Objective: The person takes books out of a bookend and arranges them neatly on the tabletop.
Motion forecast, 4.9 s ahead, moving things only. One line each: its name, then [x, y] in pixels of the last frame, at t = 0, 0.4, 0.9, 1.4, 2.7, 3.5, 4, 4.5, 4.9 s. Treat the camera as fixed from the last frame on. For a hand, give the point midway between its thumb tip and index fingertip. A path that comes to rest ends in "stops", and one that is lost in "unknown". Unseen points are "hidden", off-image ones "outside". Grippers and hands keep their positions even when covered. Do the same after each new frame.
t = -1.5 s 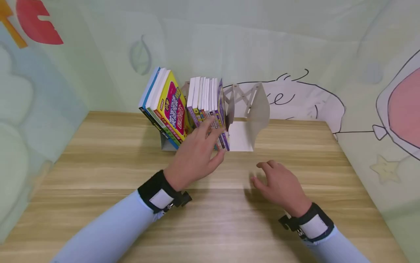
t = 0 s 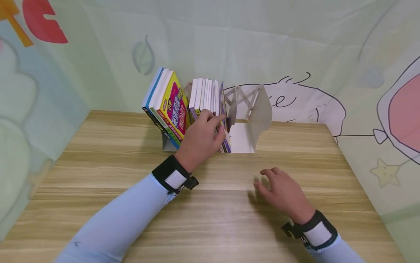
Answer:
purple book with yellow title panel: [223, 111] [223, 115] [221, 128] [224, 149] [255, 164] [303, 151] [299, 154] [296, 156] [294, 156]
left hand: [216, 123] [214, 130] [207, 132] [198, 145] [209, 166] [205, 171] [205, 174] [207, 181] unknown
right hand: [250, 177] [250, 177] [251, 178] [249, 172] [265, 165] [314, 153] [312, 153] [306, 152] [300, 157]

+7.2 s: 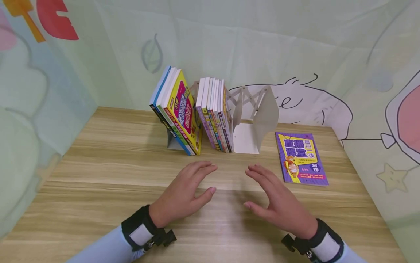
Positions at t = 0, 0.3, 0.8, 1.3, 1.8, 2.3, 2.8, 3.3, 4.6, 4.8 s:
lavender book with orange title banner: [226, 115] [226, 115] [226, 115] [226, 115] [225, 113] [227, 117] [227, 120] [229, 133] [247, 183] [248, 185]
left hand: [209, 176] [211, 167] [222, 138] [224, 127] [223, 131] [218, 133] [215, 138] [210, 138] [212, 182] [212, 185]
right hand: [237, 186] [237, 188] [240, 191] [242, 191] [240, 192] [242, 194] [243, 192] [244, 193] [248, 179] [248, 183]

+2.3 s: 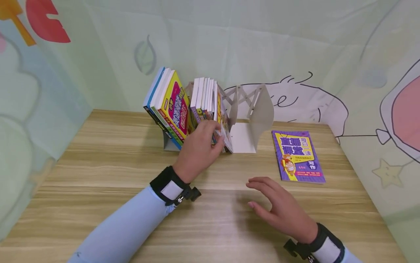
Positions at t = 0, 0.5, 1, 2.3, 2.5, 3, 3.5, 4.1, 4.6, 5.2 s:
lavender book with orange title banner: [222, 117] [221, 120] [223, 133] [241, 183] [242, 185] [241, 182] [246, 178] [276, 161] [302, 151] [303, 155]
left hand: [214, 133] [211, 138] [205, 138] [206, 183] [207, 186] [207, 183] [207, 181] [205, 180] [206, 175] [209, 176]
right hand: [239, 194] [239, 192] [241, 193] [244, 178] [245, 183] [251, 183] [262, 180] [290, 163] [315, 155] [315, 155]

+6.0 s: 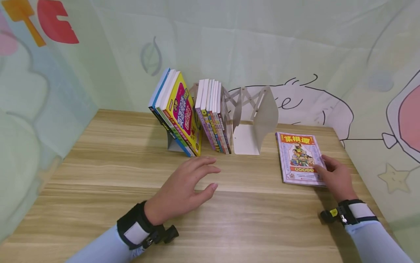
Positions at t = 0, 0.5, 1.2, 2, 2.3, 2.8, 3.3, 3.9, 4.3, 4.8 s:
left hand: [211, 177] [210, 178] [211, 178] [210, 178] [211, 179] [213, 172] [218, 159] [226, 137] [223, 141] [213, 131]
right hand: [309, 158] [310, 158] [283, 163] [244, 182] [242, 186] [243, 188] [244, 189] [245, 192] stops

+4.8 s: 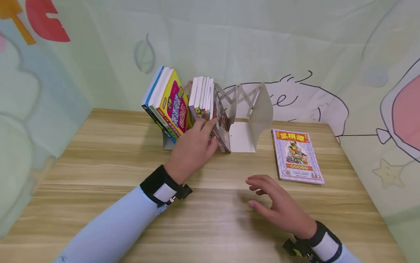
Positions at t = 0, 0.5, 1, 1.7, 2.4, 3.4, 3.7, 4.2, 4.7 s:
dark brown Sherlock Holmes book: [220, 118] [220, 121] [220, 133] [235, 162] [236, 176] [285, 155] [307, 148] [298, 155] [295, 153]
left hand: [208, 129] [204, 135] [196, 132] [202, 156] [204, 165] [205, 159] stops
right hand: [239, 191] [238, 191] [240, 191] [250, 177] [249, 181] [297, 163] [317, 155] [311, 157] [295, 164]

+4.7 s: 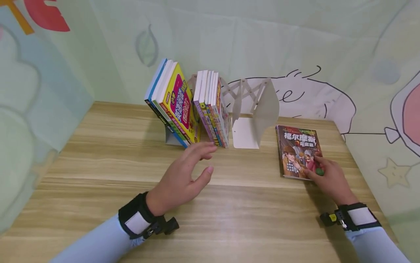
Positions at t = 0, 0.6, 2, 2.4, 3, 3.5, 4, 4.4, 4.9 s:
pale book with magenta title banner: [220, 110] [220, 110] [220, 110] [220, 110] [220, 110] [225, 115] [228, 122] [226, 134] [229, 139]
left hand: [207, 157] [212, 159] [213, 161] [216, 131] [215, 126] [216, 128] [214, 134] [204, 132] [202, 137]
right hand: [300, 162] [283, 161] [247, 177] [250, 182] stops

